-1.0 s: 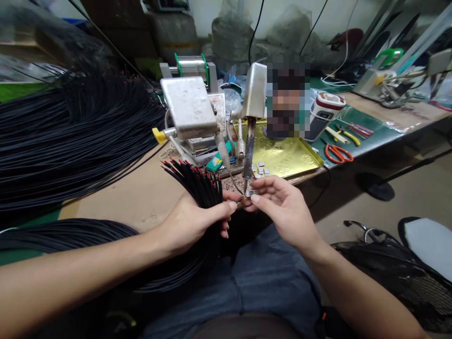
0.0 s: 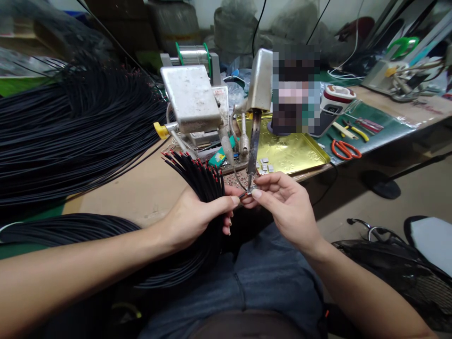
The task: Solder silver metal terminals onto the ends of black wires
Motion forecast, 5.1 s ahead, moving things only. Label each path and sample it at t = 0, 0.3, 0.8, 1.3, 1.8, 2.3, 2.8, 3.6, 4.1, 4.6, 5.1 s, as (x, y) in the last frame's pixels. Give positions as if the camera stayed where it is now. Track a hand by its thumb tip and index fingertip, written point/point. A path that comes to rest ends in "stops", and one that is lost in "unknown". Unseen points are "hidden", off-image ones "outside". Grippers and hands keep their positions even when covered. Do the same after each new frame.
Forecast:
bundle of black wires with red tips: (207, 186) (206, 185) (207, 186) (207, 185) (207, 186) (208, 187) (208, 187) (208, 187) (209, 188) (212, 196) (226, 217)
small silver metal terminal: (251, 192) (251, 191) (251, 191) (252, 191) (251, 192) (250, 194) (250, 194) (251, 194) (251, 195) (259, 204) hidden
left hand: (244, 202)/(240, 197) (243, 200)/(239, 195) (244, 201)/(240, 196) (244, 201)/(240, 197) (246, 203)/(241, 198) (247, 204)/(242, 198) (247, 202)/(241, 196) (248, 203)/(242, 197) (248, 204)/(241, 198) (252, 209)/(245, 211) (262, 239)/(245, 249)
right hand: (251, 191)/(256, 185) (251, 190)/(256, 185) (252, 190)/(257, 185) (251, 191)/(256, 185) (251, 193)/(257, 188) (249, 195)/(258, 191) (249, 196)/(259, 193) (251, 197)/(260, 193) (250, 198)/(259, 194) (258, 210)/(267, 202) (244, 218)/(246, 214)

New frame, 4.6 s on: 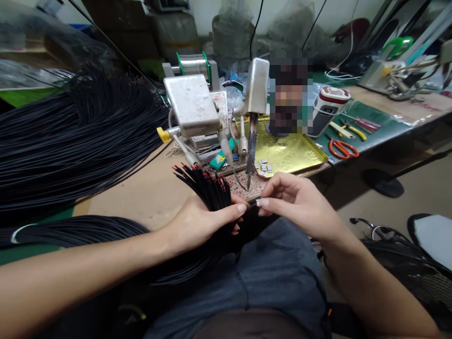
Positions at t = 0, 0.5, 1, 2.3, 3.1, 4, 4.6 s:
bundle of black wires with red tips: (213, 196) (227, 216) (220, 203) (216, 205) (213, 198) (210, 192) (208, 190)
small silver metal terminal: hidden hidden hidden hidden (267, 167) (271, 176) (252, 190)
left hand: (252, 207)/(245, 209) (261, 236)/(246, 246) (254, 215)/(245, 228) (253, 221)/(242, 228) (248, 214)/(250, 206) (247, 209)/(245, 200) (247, 205)/(243, 197)
right hand: (257, 208)/(266, 201) (244, 216)/(245, 213) (250, 210)/(250, 211) (248, 217)/(257, 216) (271, 168)/(270, 166) (271, 173)/(274, 172) (251, 190)/(257, 185)

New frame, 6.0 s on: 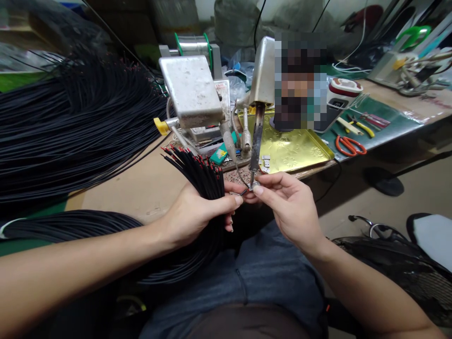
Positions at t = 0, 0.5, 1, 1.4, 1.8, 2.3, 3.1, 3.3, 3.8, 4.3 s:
right hand: (253, 189)/(257, 182) (254, 188)/(257, 182) (254, 188)/(258, 182) (253, 188)/(257, 183) (253, 191)/(259, 186) (252, 194)/(260, 190) stops

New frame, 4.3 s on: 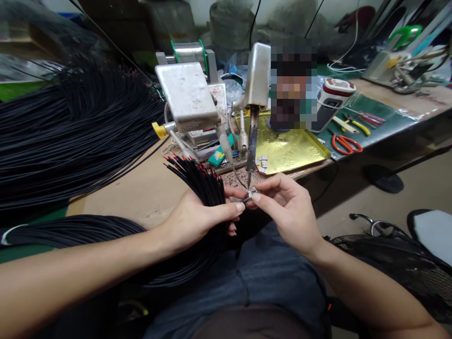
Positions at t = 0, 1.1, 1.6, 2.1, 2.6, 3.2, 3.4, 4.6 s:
bundle of black wires with red tips: (208, 191) (221, 215) (212, 206) (214, 204) (216, 210) (218, 207) (217, 208) (206, 188)
small silver metal terminal: hidden hidden hidden hidden hidden hidden (265, 163) (252, 190)
left hand: (250, 207)/(246, 197) (260, 228)/(246, 241) (255, 215)/(251, 223) (253, 216)/(245, 218) (254, 219)/(245, 234) (254, 220)/(254, 211) (250, 217)/(252, 210) (241, 196)/(241, 196)
right hand: (250, 197)/(258, 192) (244, 212)/(245, 212) (248, 207)/(251, 210) (250, 206)/(254, 208) (245, 216)/(258, 223) (269, 156)/(264, 152) (268, 158)/(266, 159) (250, 188)/(258, 184)

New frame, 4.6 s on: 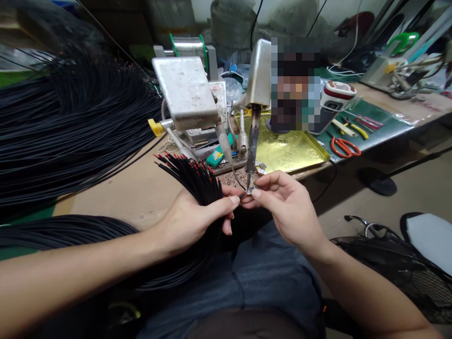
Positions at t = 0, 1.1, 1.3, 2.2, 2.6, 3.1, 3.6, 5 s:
bundle of black wires with red tips: (203, 189) (205, 187) (205, 187) (207, 189) (207, 190) (206, 189) (207, 189) (222, 208)
left hand: (240, 197)/(240, 197) (243, 198)/(241, 197) (244, 198)/(242, 196) (245, 202)/(240, 198) (249, 205)/(242, 198) (249, 203)/(243, 198) (248, 203)/(242, 198) (261, 225)/(248, 239)
right hand: (250, 190)/(257, 186) (251, 191)/(256, 185) (251, 189)/(255, 184) (248, 191)/(256, 187) (249, 195)/(258, 192) (249, 196)/(258, 193) (249, 196)/(258, 193) (246, 209)/(247, 210)

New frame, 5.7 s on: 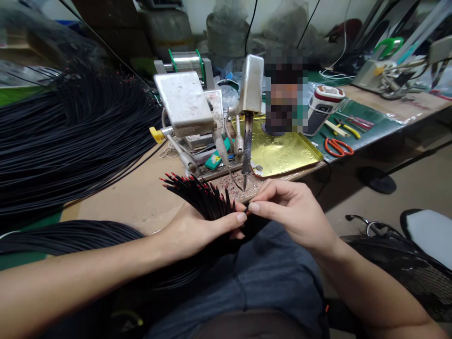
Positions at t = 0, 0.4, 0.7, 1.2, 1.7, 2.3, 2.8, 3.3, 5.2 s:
bundle of black wires with red tips: (211, 204) (212, 205) (211, 205) (212, 202) (207, 196) (204, 191) (204, 189) (203, 188) hidden
small silver metal terminal: hidden hidden (258, 168) (270, 164) (254, 184) (248, 191) (248, 190) (247, 189) (277, 181)
left hand: (248, 215)/(242, 222) (249, 219)/(246, 212) (246, 218)/(247, 206) (246, 214)/(246, 202) (244, 205)/(244, 198) (242, 200)/(240, 198) stops
right hand: (245, 209)/(253, 210) (267, 170)/(262, 167) (259, 176)/(255, 169) (270, 168)/(268, 165) (253, 184)/(255, 183) (248, 192)/(249, 184) (246, 191)/(246, 184) (248, 192)/(247, 183) (308, 166)/(309, 165)

